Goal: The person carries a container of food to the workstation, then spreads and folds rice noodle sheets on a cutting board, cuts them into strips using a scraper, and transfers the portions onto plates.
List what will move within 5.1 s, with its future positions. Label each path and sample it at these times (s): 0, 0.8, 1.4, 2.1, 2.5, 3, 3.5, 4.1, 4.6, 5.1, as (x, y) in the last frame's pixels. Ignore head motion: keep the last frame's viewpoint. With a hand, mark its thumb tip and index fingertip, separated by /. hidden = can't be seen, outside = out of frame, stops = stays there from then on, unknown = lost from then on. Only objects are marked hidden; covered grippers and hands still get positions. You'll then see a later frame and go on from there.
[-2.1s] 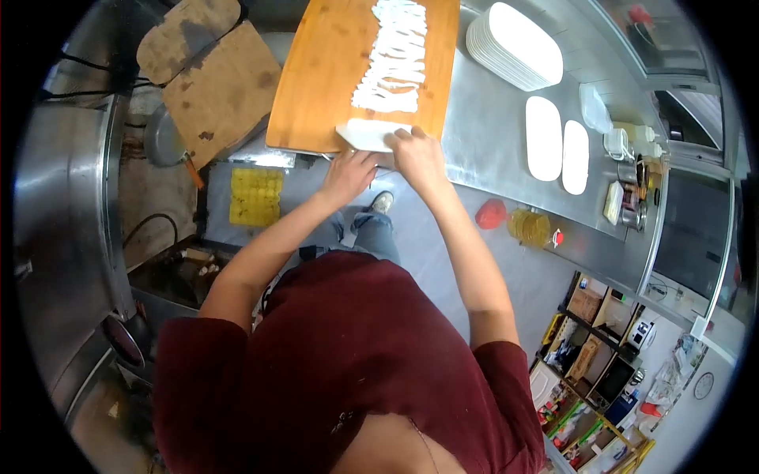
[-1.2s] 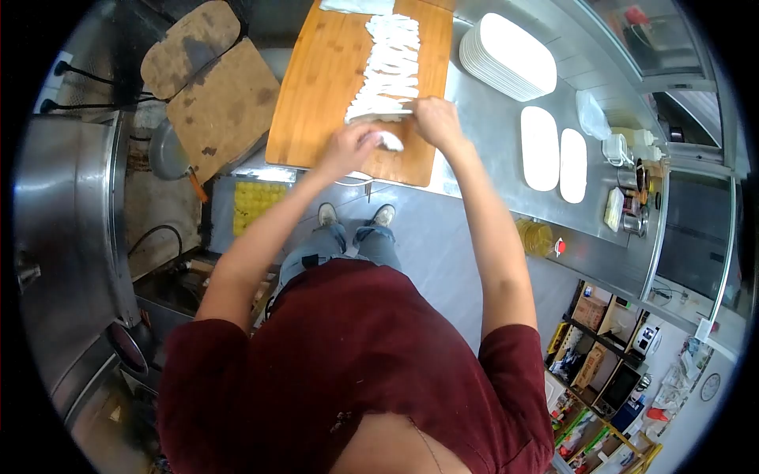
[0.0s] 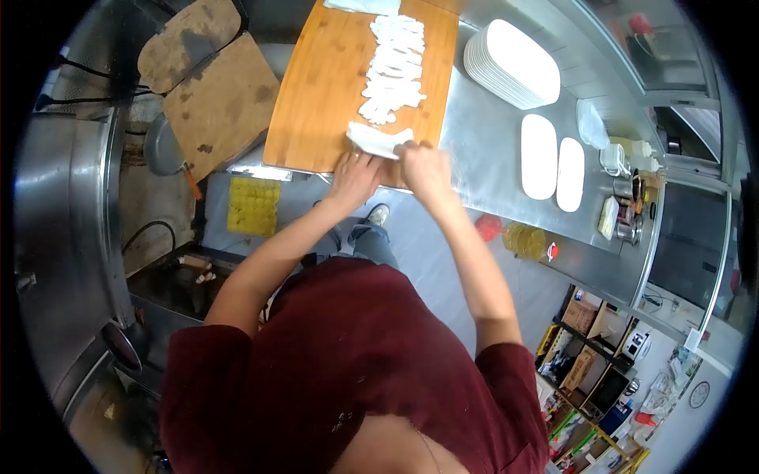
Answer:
white plastic scraper: (377, 142) (373, 154) (390, 115) (430, 127) (389, 57) (505, 77) (531, 134) (410, 121) stops
pile of cut rice noodle strips: (395, 69) (395, 69) (402, 60) (408, 38) (419, 32) (541, 58) (537, 69) (530, 64) (527, 65) (561, 211)
white oblong plate: (524, 60) (524, 60) (524, 60) (524, 60) (524, 60) (524, 60) (524, 60) (522, 63) (517, 61) (551, 203)
left hand: (377, 171)/(383, 156) (370, 181)/(372, 166) (332, 135)/(332, 128) (427, 26)/(417, 13) (422, 42)/(410, 30) (540, 67)/(535, 41) (531, 77)/(541, 47) (513, 42)/(515, 21) (485, 35)/(477, 28) (534, 157)/(526, 153)
right hand: (406, 157)/(402, 154) (402, 165)/(397, 161) (411, 131)/(412, 129) (440, 129)/(432, 137) (402, 53)/(397, 54) (529, 78)/(524, 73) (548, 145)/(538, 138) (540, 116)/(531, 118) (561, 93)/(555, 96) (574, 251)/(577, 238)

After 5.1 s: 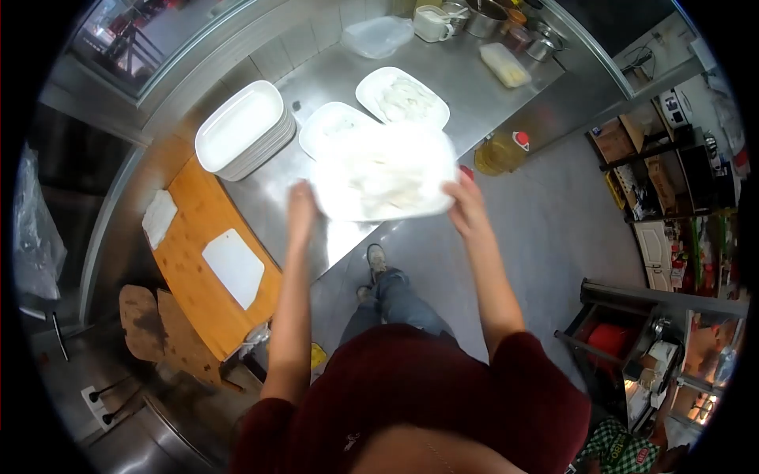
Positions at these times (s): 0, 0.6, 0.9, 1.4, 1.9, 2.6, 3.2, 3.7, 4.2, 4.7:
pile of cut rice noodle strips: (385, 175) (548, 240) (547, 216) (522, 210) (527, 213) (522, 198) hidden hidden hidden hidden
white oblong plate: (383, 172) (539, 240) (538, 217) (517, 215) (524, 217) (517, 202) (437, 103) hidden hidden hidden
white oblong plate of noodles: (334, 128) (369, 185) (461, 226) (403, 100) hidden hidden hidden hidden hidden hidden
white oblong plate of noodles: (402, 100) (402, 100) (402, 100) (402, 100) (402, 100) (402, 100) (402, 100) (402, 100) (402, 100) (441, 139)
left hand: (304, 182)/(306, 180) (375, 230)/(367, 220) (472, 266)/(458, 255) (408, 131)/(406, 128) (413, 71)/(408, 71) (419, 76)/(409, 73) (438, 112)/(430, 112) (408, 108)/(401, 107) (442, 142)/(415, 148) (450, 180)/(439, 172)
right hand: (444, 186)/(439, 166) (571, 262)/(570, 251) (566, 237)/(564, 230) (540, 232)/(538, 229) (541, 229)/(540, 229) (540, 213)/(538, 212) (529, 152)/(524, 145) (523, 272)/(520, 273) (538, 269)/(536, 270) (560, 271)/(557, 269)

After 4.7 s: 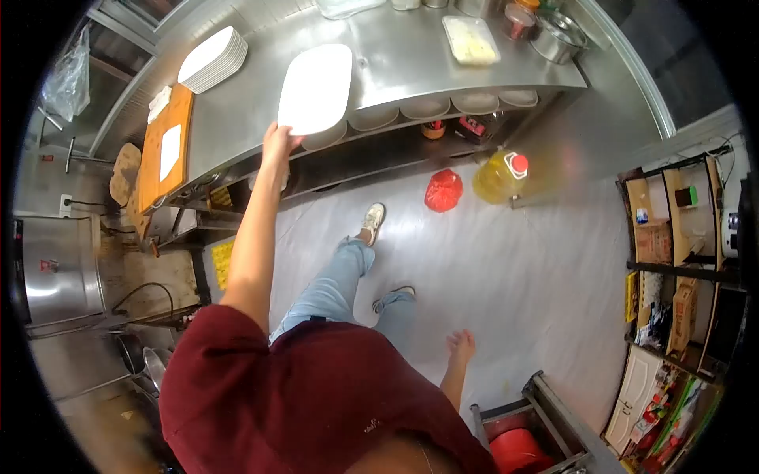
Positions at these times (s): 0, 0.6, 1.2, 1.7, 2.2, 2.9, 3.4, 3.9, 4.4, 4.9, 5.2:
white oblong plate of noodles: (315, 90) (302, 149) hidden hidden hidden hidden hidden hidden hidden hidden hidden
empty white oblong plate: (206, 55) (206, 55) (206, 55) (206, 55) (206, 55) (205, 49) (291, 85) (276, 78) stops
empty white oblong plate: hidden hidden hidden hidden hidden hidden (237, 108) (221, 107) stops
stack of folded rice noodle sheets: (159, 103) (159, 103) (159, 103) (159, 103) (159, 103) (159, 103) (159, 103) (159, 103) (162, 104) (165, 102) (144, 139)
left hand: (289, 127)/(293, 120) (280, 150)/(283, 145) (263, 98)/(266, 97) (296, 141)/(292, 140) (174, 110)/(178, 108) (175, 69)/(170, 68) (206, 118)/(219, 119) (210, 136)/(220, 149) (150, 120)/(152, 123) (147, 105)/(151, 105) (133, 145)/(137, 142)
right hand: (464, 332)/(465, 329) (434, 315)/(433, 312) (390, 329)/(390, 328) (397, 332)/(397, 333) (325, 96)/(326, 105) (222, 38)/(232, 33) (313, 65)/(320, 67) (265, 121)/(266, 127) (166, 95)/(168, 95) (166, 92)/(169, 92) (143, 123)/(145, 124)

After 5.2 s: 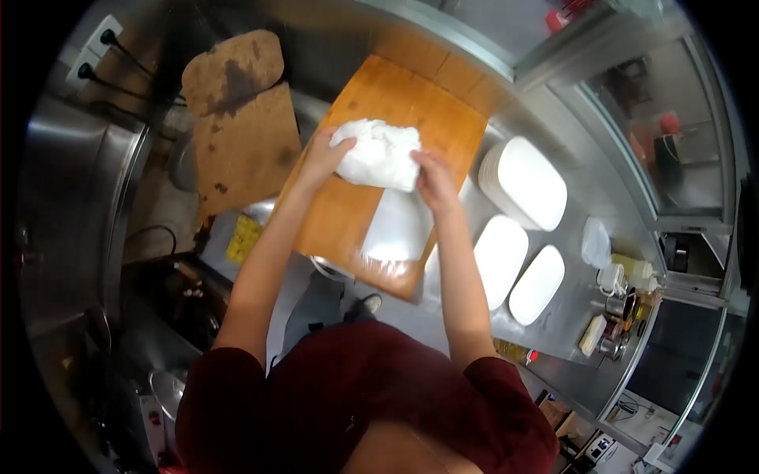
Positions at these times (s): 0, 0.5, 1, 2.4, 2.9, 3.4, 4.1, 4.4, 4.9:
stack of folded rice noodle sheets: (377, 154) (359, 179) (360, 178) (363, 176) (365, 170) (364, 174) (358, 178) (353, 179) (309, 167)
single rice noodle sheet: hidden hidden hidden hidden hidden hidden hidden (398, 174) (486, 127)
left hand: (355, 142)/(354, 132) (379, 194)/(370, 183) (382, 212)/(374, 179) (339, 181)/(338, 165) (344, 181)/(344, 164) (344, 179)/(344, 165) (333, 171)/(337, 165) (345, 163)/(348, 165) (289, 159)/(296, 154)
right hand: (415, 150)/(413, 150) (392, 185)/(385, 184) (393, 172)/(394, 175) (351, 192)/(352, 181) (351, 192)/(360, 176) (354, 186)/(360, 183) (365, 174)/(365, 172) (422, 169)/(413, 167) (508, 123)/(498, 119)

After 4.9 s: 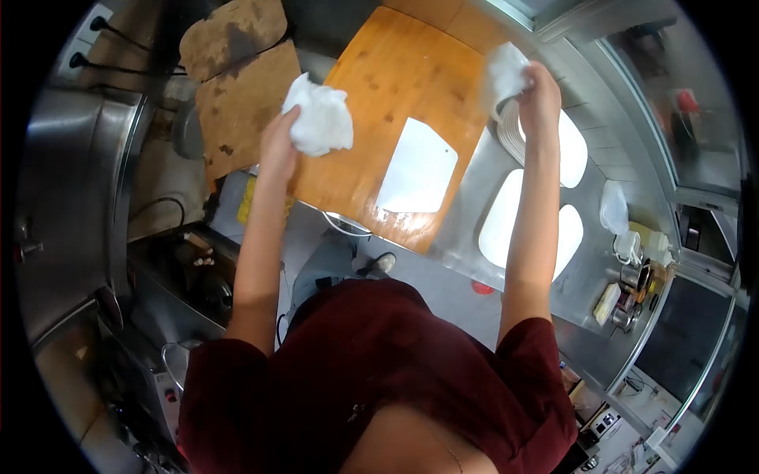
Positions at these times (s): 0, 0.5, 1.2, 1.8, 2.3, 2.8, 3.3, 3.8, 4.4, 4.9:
stack of folded rice noodle sheets: (318, 116) (288, 117) (391, 174) (388, 164) (394, 165) (402, 43) hidden hidden (432, 76) (432, 76)
single rice noodle sheet: (505, 75) (440, 109) stops
left hand: (296, 108)/(304, 104) (272, 108)/(282, 104) (396, 166)/(394, 149) (391, 161)/(387, 140) (370, 119)/(385, 123) (386, 48)/(379, 30) (519, 374)/(521, 367) (429, 373)/(424, 362) (534, 423)/(531, 418) (541, 375)/(538, 370)
right hand: (530, 69)/(520, 65) (441, 140)/(432, 124) (403, 174)/(405, 160) (405, 155)/(392, 147) (430, 148)/(411, 138) (513, 267)/(517, 253) (422, 438)/(423, 433) (422, 453)/(423, 449) (452, 430)/(450, 428) (589, 394)/(588, 392)

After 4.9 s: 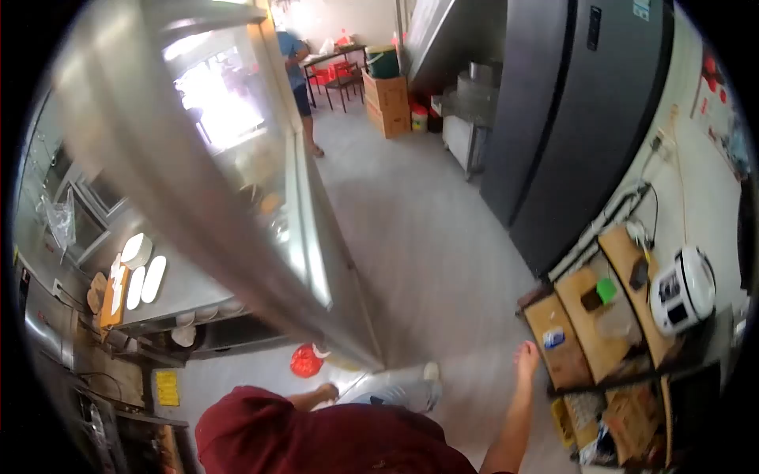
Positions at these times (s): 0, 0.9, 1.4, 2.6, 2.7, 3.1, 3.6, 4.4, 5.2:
left hand: (338, 400)/(335, 398) (446, 290)/(437, 297) (411, 463)/outside unknown
right hand: (524, 345)/(523, 343) (494, 221)/(493, 224) (441, 295)/(440, 295) (218, 463)/(217, 461) (185, 427)/(184, 423) (208, 403)/(202, 382) (323, 439)/(326, 440) outside (280, 428)/(283, 429)

